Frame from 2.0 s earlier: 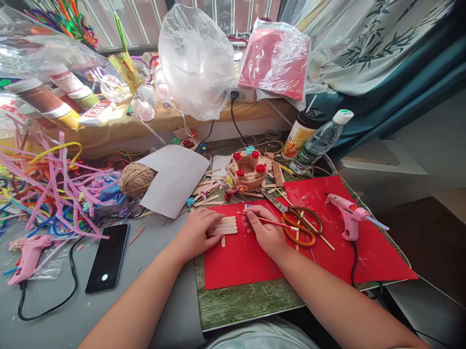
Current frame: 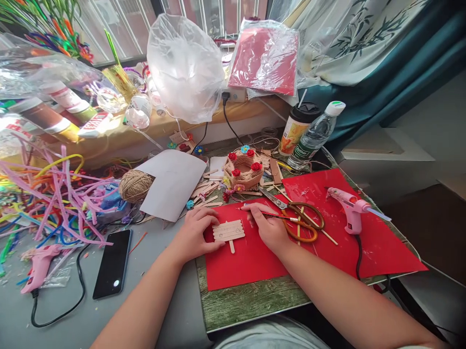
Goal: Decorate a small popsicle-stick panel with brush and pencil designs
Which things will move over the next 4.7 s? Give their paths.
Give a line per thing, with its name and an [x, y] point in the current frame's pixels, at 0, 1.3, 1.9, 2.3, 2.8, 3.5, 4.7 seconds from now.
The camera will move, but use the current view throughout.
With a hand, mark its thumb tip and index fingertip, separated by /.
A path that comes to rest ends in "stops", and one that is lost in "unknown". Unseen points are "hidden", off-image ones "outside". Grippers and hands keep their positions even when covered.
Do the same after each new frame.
popsicle-stick sign panel: [229, 231] [226, 215] [208, 204] [234, 208] [294, 183] [292, 182] [275, 194]
red pencil: [271, 215] [265, 216] [222, 231] stops
round stick basket with flowers: [244, 169] [244, 169] [244, 169] [244, 169] [243, 168] [221, 183] [250, 245]
left hand: [222, 242]/[219, 227] [206, 218]/[209, 211] [202, 210]/[198, 199] [214, 203]/[210, 192] [258, 183]/[231, 149] [236, 214]/[205, 170] [263, 281]/[238, 240]
right hand: [252, 207]/[243, 210] [242, 212]/[242, 214] [236, 227]/[228, 211] [247, 217]/[241, 218] [303, 198]/[291, 203] [302, 198]/[292, 201] [296, 203]/[289, 199]

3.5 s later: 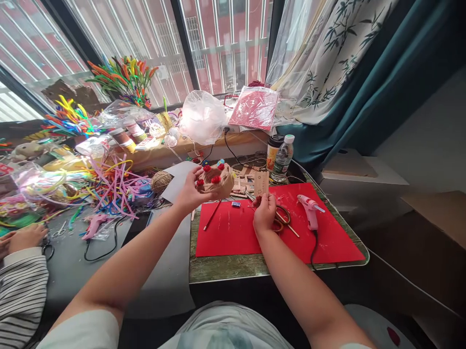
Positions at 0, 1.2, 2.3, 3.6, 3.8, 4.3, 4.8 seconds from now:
popsicle-stick sign panel: [261, 183] [247, 188] [247, 209] [236, 191] [234, 191] [242, 198] [244, 199]
round stick basket with flowers: [214, 180] [230, 227] [232, 229] [228, 213] stops
left hand: [218, 195]/[204, 169] [233, 248]/[218, 214] [218, 245]/[219, 211] [214, 225]/[212, 202] [213, 223]/[212, 203] [208, 217]/[209, 203] [175, 203]/[166, 201]
right hand: [266, 194]/[262, 198] [257, 193]/[255, 193] [252, 214]/[252, 217] [240, 225]/[241, 206] [239, 223]/[241, 206] [243, 224]/[245, 216] [243, 220]/[245, 220]

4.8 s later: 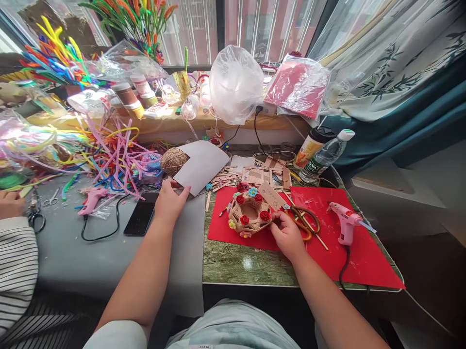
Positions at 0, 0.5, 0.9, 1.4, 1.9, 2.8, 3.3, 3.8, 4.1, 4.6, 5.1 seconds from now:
small purple flower: hidden hidden hidden hidden [174, 204] [237, 244] [221, 235] [214, 230] [212, 231] [205, 233] [208, 231]
orange-handled scissors: [301, 217] [301, 217] [301, 217] [301, 217] [301, 217] [301, 217] [292, 213] [308, 211] [304, 244] [245, 286] [241, 282]
left hand: [189, 189]/[178, 185] [179, 174]/[170, 170] [146, 173]/[146, 172] [167, 181]/[165, 181] [178, 192]/[180, 194] [240, 252]/[233, 240] [223, 243]/[219, 231] [216, 238]/[214, 227] [214, 237]/[209, 227] [209, 239]/[200, 233] [210, 237]/[203, 231]
right hand: [268, 222]/[269, 221] [267, 222]/[267, 220] [266, 223]/[267, 221] [265, 223]/[266, 221] [281, 222]/[283, 220] [260, 248]/[251, 244] [300, 226]/[298, 213] [312, 228]/[313, 218] [299, 252]/[292, 240] [251, 313]/[240, 290] [240, 306]/[238, 293]

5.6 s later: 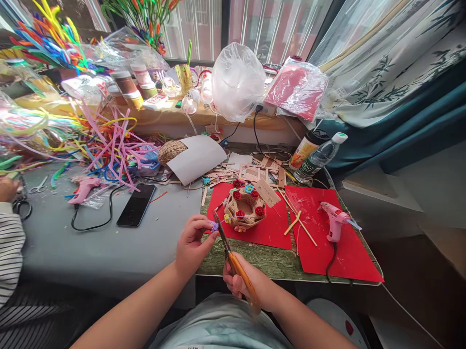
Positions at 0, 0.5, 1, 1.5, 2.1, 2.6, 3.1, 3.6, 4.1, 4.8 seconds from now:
popsicle-stick sign panel: [267, 193] [267, 193] [267, 193] [267, 193] [267, 193] [267, 193] [268, 192] [252, 211] stops
round stick basket with flowers: [244, 207] [244, 207] [244, 207] [244, 207] [244, 207] [244, 207] [248, 204] [232, 204] stops
small purple flower: [215, 227] [215, 226] [214, 226] [206, 220] [215, 227] [259, 251] [279, 228] [256, 232] [239, 229] [238, 229]
orange-handled scissors: [234, 264] [235, 261] [235, 261] [299, 234] [287, 204] [293, 210] stops
left hand: [215, 234]/[211, 228] [216, 233]/[213, 227] [215, 232]/[211, 228] [206, 224]/[200, 221] [221, 231]/[217, 225] [256, 255]/[269, 243] [253, 223]/[250, 222] [217, 213]/[228, 214] [232, 227]/[231, 210] [236, 228]/[232, 213]
right hand: [229, 278]/[229, 274] [227, 260]/[230, 269] [225, 262]/[230, 270] [291, 244]/[287, 240] [293, 213]/[294, 207] [255, 250]/[254, 245] [282, 227]/[278, 223] [257, 233]/[255, 229] [241, 230]/[241, 228] [240, 229]/[239, 229]

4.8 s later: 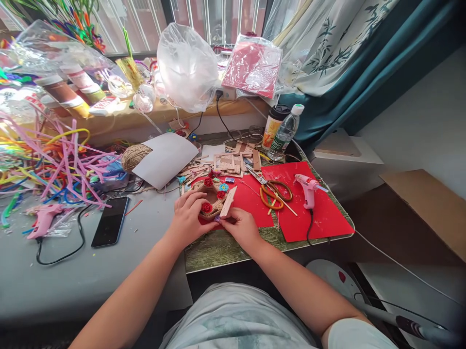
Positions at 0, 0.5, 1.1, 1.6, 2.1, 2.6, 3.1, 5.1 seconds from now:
small purple flower: [218, 220] [218, 219] [223, 232] [226, 241] [224, 241] [222, 240] [222, 241] [218, 220]
pink hot glue gun: [307, 189] [307, 189] [307, 189] [309, 185] [266, 233] [259, 236] [259, 236] [306, 190]
left hand: [216, 220]/[209, 206] [217, 221]/[209, 207] [216, 235]/[223, 231] [219, 243]/[224, 244] [215, 243]/[222, 244] [214, 244]/[221, 242] [214, 244]/[222, 242] [213, 224]/[214, 223]
right hand: [220, 219]/[220, 220] [220, 219]/[219, 219] [231, 237]/[229, 236] [302, 193]/[306, 189] [260, 246]/[254, 240] [251, 246]/[245, 243] [250, 245]/[248, 244] unknown

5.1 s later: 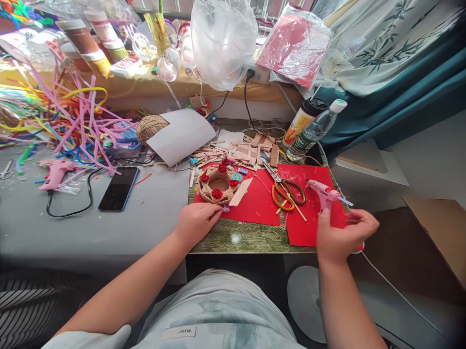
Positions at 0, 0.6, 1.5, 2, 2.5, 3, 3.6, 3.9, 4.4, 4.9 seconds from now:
left hand: [220, 211]/[221, 211] [220, 210]/[221, 209] [222, 204]/[219, 194] [219, 202]/[220, 193] [218, 204]/[223, 188] [218, 203]/[222, 183] [217, 206]/[216, 181] [218, 204]/[218, 182] [216, 202]/[217, 180] [217, 202]/[217, 177]

